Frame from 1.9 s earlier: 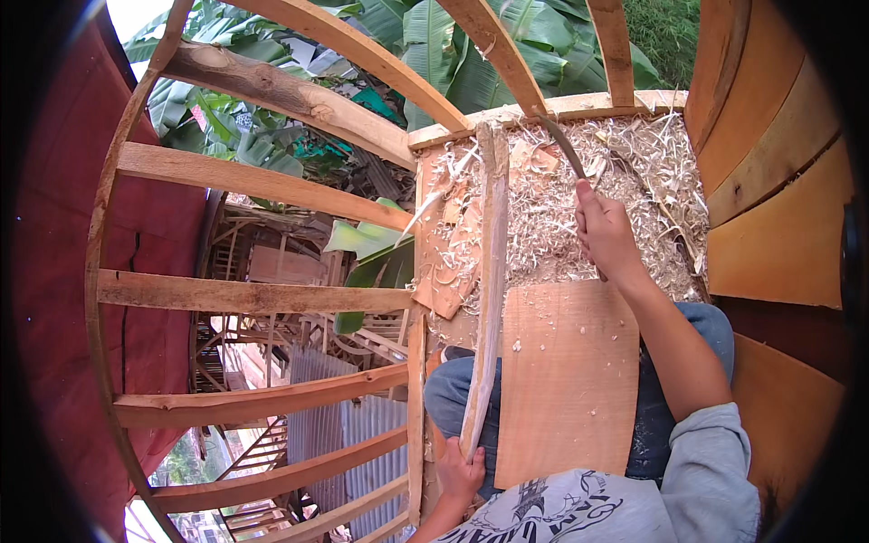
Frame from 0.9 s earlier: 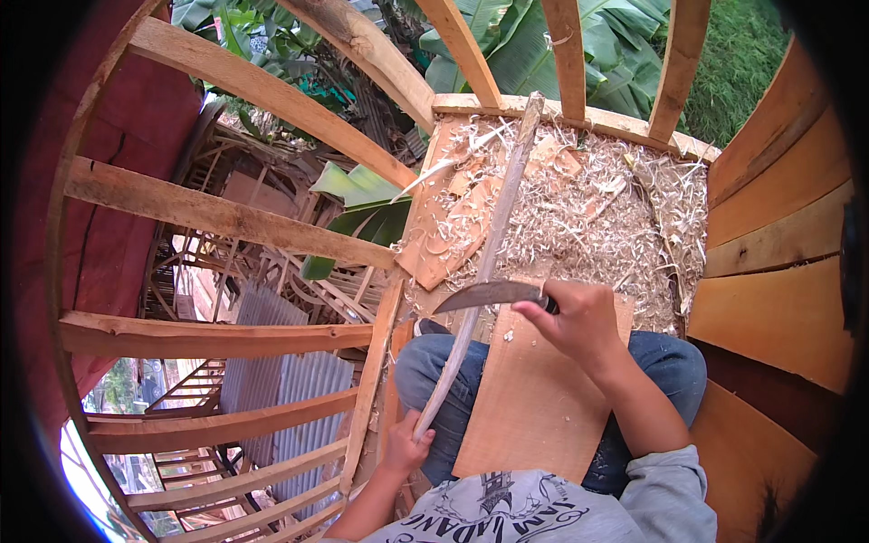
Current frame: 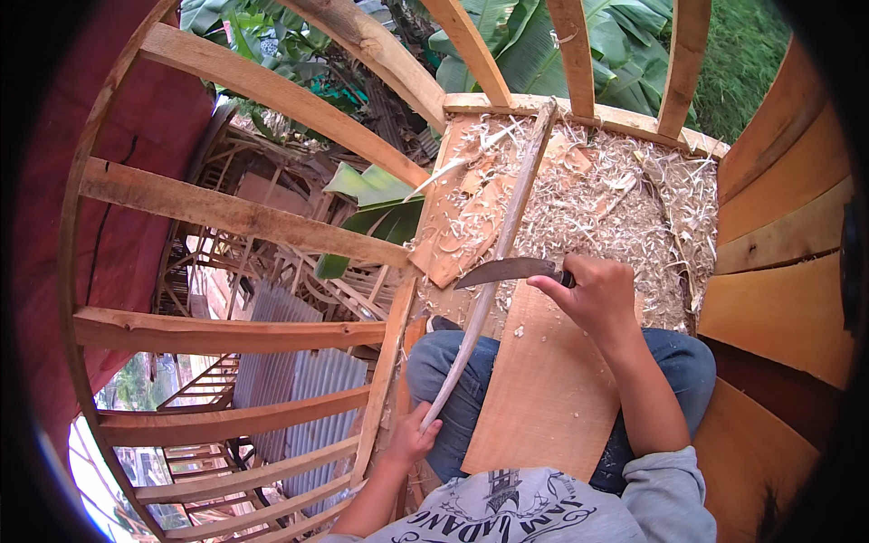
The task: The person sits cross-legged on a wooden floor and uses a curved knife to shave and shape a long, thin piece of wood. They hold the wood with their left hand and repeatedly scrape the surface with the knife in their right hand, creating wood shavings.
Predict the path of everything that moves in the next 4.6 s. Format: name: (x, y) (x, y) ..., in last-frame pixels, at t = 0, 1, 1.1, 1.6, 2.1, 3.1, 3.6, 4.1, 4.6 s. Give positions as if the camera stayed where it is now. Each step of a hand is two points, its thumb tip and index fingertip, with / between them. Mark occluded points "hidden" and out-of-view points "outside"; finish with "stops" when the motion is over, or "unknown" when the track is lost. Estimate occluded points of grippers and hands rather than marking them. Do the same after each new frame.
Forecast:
curved knife with dark handle: (516, 269) (488, 326) (509, 274) (508, 274) (502, 281) (534, 241) (485, 332) (512, 291) (561, 243)
right hand: (530, 283)/(578, 288) (509, 330)/(555, 324) (527, 295)/(566, 301) (524, 292)/(560, 296) (522, 298)/(551, 300) (544, 272)/(558, 284) (507, 335)/(540, 325) (528, 306)/(570, 307) (569, 264)/(596, 279)

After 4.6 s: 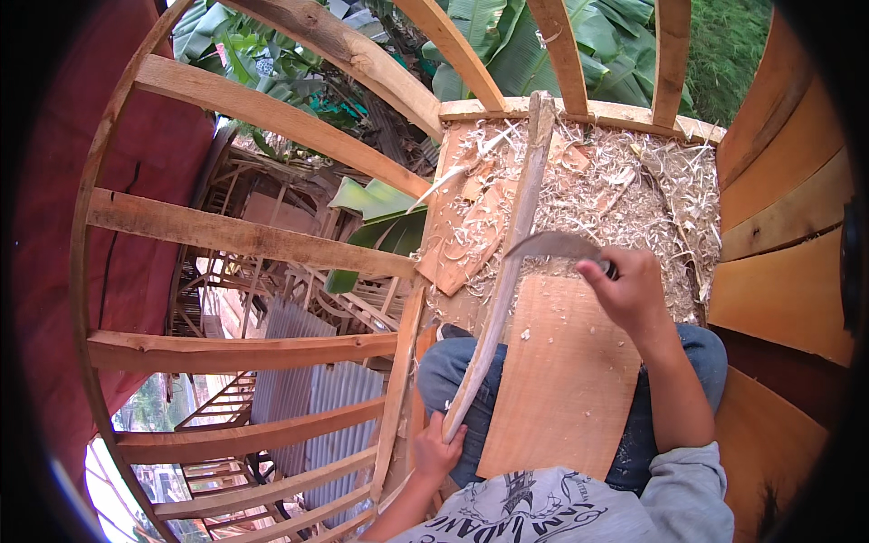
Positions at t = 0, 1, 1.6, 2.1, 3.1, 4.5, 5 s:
curved knife with dark handle: (563, 246) (567, 212) (541, 263) (602, 197) (591, 191) (494, 292) (508, 253)
long thin wooden stick: (511, 269) (510, 277) (505, 278) (508, 271) (506, 265) (494, 267) (484, 268)
right hand: (572, 266)/(601, 279) (576, 228)/(603, 256) (551, 276)/(597, 279) (605, 224)/(617, 256) (582, 230)/(584, 255) (516, 296)/(547, 294) (524, 274)/(547, 285)

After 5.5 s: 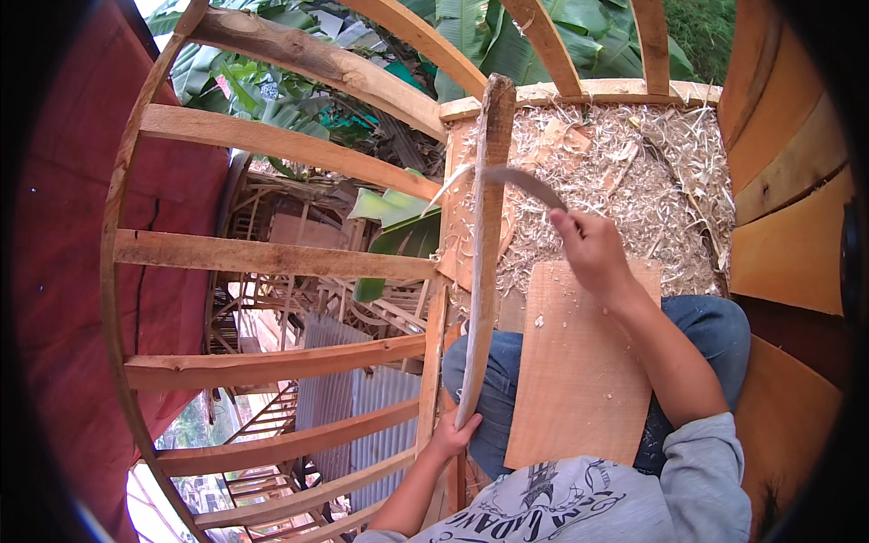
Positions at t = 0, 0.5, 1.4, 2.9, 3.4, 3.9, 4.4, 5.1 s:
curved knife with dark handle: (532, 187) (518, 238) (594, 211) (623, 231) (638, 238) (546, 361) (548, 344) (557, 342)
long thin wooden stick: (485, 261) (479, 263) (512, 337) (508, 350) (516, 361) (512, 350) (510, 360) (513, 363)
left hand: (479, 417)/(473, 421) (482, 418)/(478, 420) (498, 412)/(487, 407) (517, 398)/(504, 376) (524, 389)/(518, 372) (525, 386)/(513, 364) (525, 393)/(508, 371) (526, 408)/(503, 381)
right hand: (547, 221)/(563, 243) (533, 256)/(569, 260) (604, 228)/(634, 227) (620, 269)/(624, 273) (620, 278)/(627, 290) (568, 361)/(585, 352) (578, 348)/(592, 341) (592, 339)/(600, 333)

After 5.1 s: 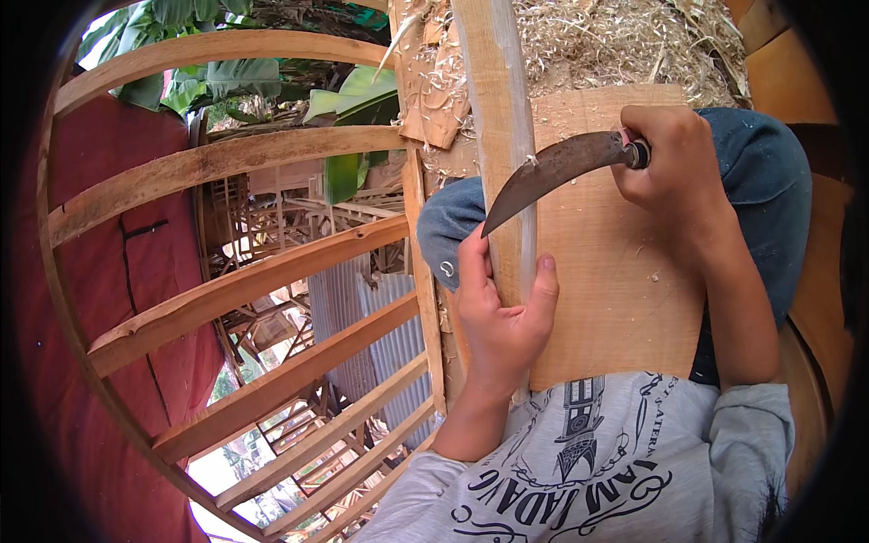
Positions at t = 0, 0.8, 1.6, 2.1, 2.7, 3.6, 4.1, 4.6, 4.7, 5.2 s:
curved knife with dark handle: (568, 159) (510, 204) (576, 75) (513, 233) (658, 35) (529, 220) (589, 105) (554, 220) (555, 213) (561, 142)
long thin wooden stick: (511, 190) (445, 197) (494, 207) (479, 210) (492, 213) (481, 203) (524, 194) (522, 205) (521, 200) (511, 202)
left hand: (545, 258)/(502, 220) (487, 257)/(454, 239) (505, 280)/(482, 259) (499, 289)/(482, 254) (501, 285)/(478, 264) (504, 268)/(476, 248) (528, 271)/(493, 248) (529, 275)/(495, 249) (525, 274)/(495, 246) (521, 269)/(496, 240)
right hand: (617, 147)/(626, 141) (531, 224)/(596, 197) (587, 121)/(643, 135) (532, 250)/(594, 224) (627, 85)/(668, 110) (549, 235)/(613, 216) (590, 131)/(655, 140) (566, 237)/(628, 216) (566, 229)/(630, 200) (571, 154)/(640, 146)

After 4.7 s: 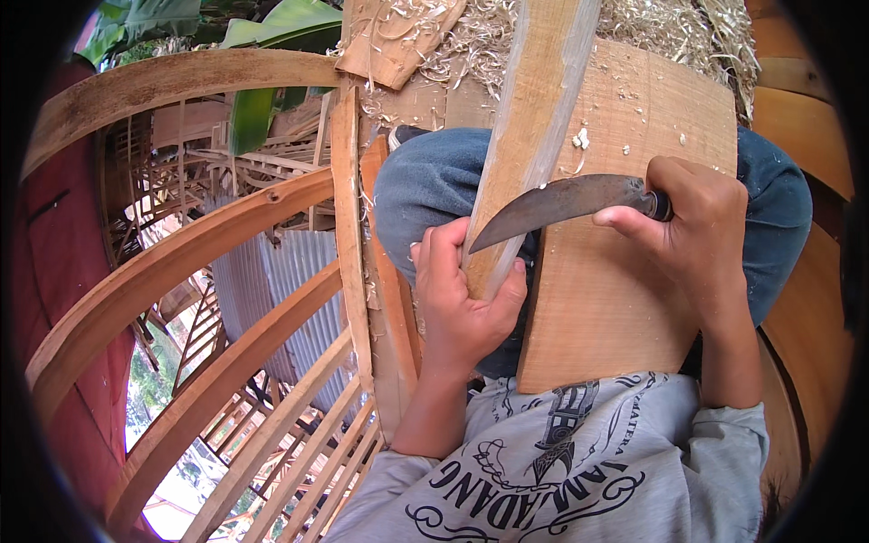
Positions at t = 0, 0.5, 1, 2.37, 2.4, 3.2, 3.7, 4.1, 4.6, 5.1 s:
curved knife with dark handle: (573, 197) (597, 112) (545, 226) (523, 196) (523, 194) (540, 185) outside (553, 176) hidden (546, 206)
long thin wooden stick: (517, 170) (506, 170) (471, 168) (465, 170) (465, 169) (478, 149) (523, 146) (525, 140) (526, 148) (519, 158)
left hand: (514, 264)/(476, 226) (510, 259)/(478, 218) (489, 271)/(474, 241) (491, 274)/(470, 216) (491, 273)/(470, 215) (496, 278)/(473, 227) (508, 277)/(486, 240) (507, 279)/(481, 241) (501, 288)/(481, 247) (517, 273)/(491, 239)
right hand: (591, 221)/(665, 202) (623, 133)/(681, 144) (571, 250)/(640, 236) (542, 219)/(640, 203) (540, 218)/(640, 202) (560, 212)/(649, 202) (666, 26)/(708, 95) (580, 195)/(652, 184) (735, 8)/(759, 83) (579, 236)/(622, 213)

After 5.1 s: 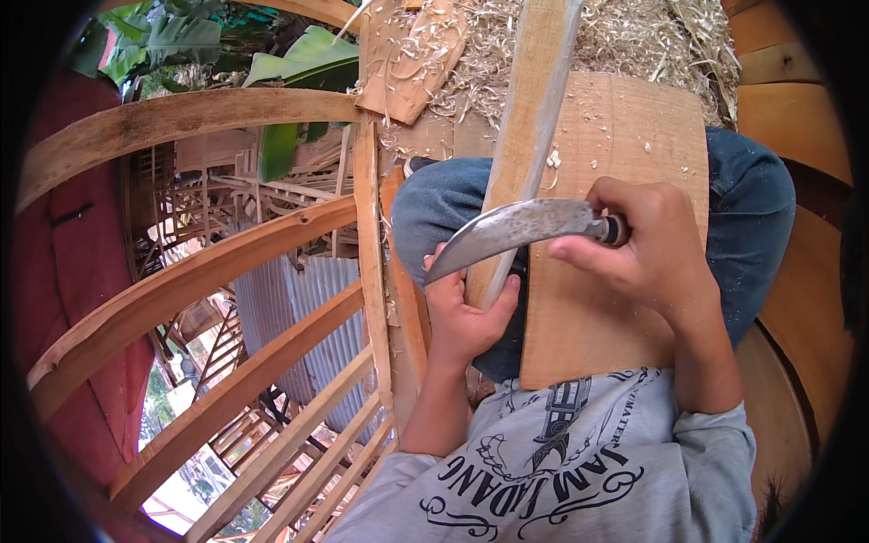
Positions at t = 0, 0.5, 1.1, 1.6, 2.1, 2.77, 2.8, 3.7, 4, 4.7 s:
curved knife with dark handle: (530, 221) (530, 174) (537, 226) (544, 275) (690, 126) (696, 99) (690, 120) (728, 65) (581, 270) (752, 104)
long thin wooden stick: (513, 183) (537, 205) (480, 183) (524, 201) (518, 181) (527, 192) (510, 192) (636, 222) (495, 199) (589, 180)
left hand: (515, 284)/(491, 255) (510, 330)/(490, 276) (504, 322)/(505, 280) (544, 353)/(534, 296) (543, 351)/(548, 310) (543, 343)/(535, 320) (536, 337)/(528, 316) (589, 363)/(578, 338) (535, 308)/(524, 289) (577, 335)/(561, 310)
right hand: (556, 243)/(600, 223) (536, 232)/(527, 234) (559, 264)/(574, 261) (552, 300)/(628, 272) (698, 166)/(697, 200) (677, 145)/(697, 177) (676, 153)/(698, 184) (729, 98)/(736, 156) (589, 301)/(657, 280) (754, 130)/(737, 167)

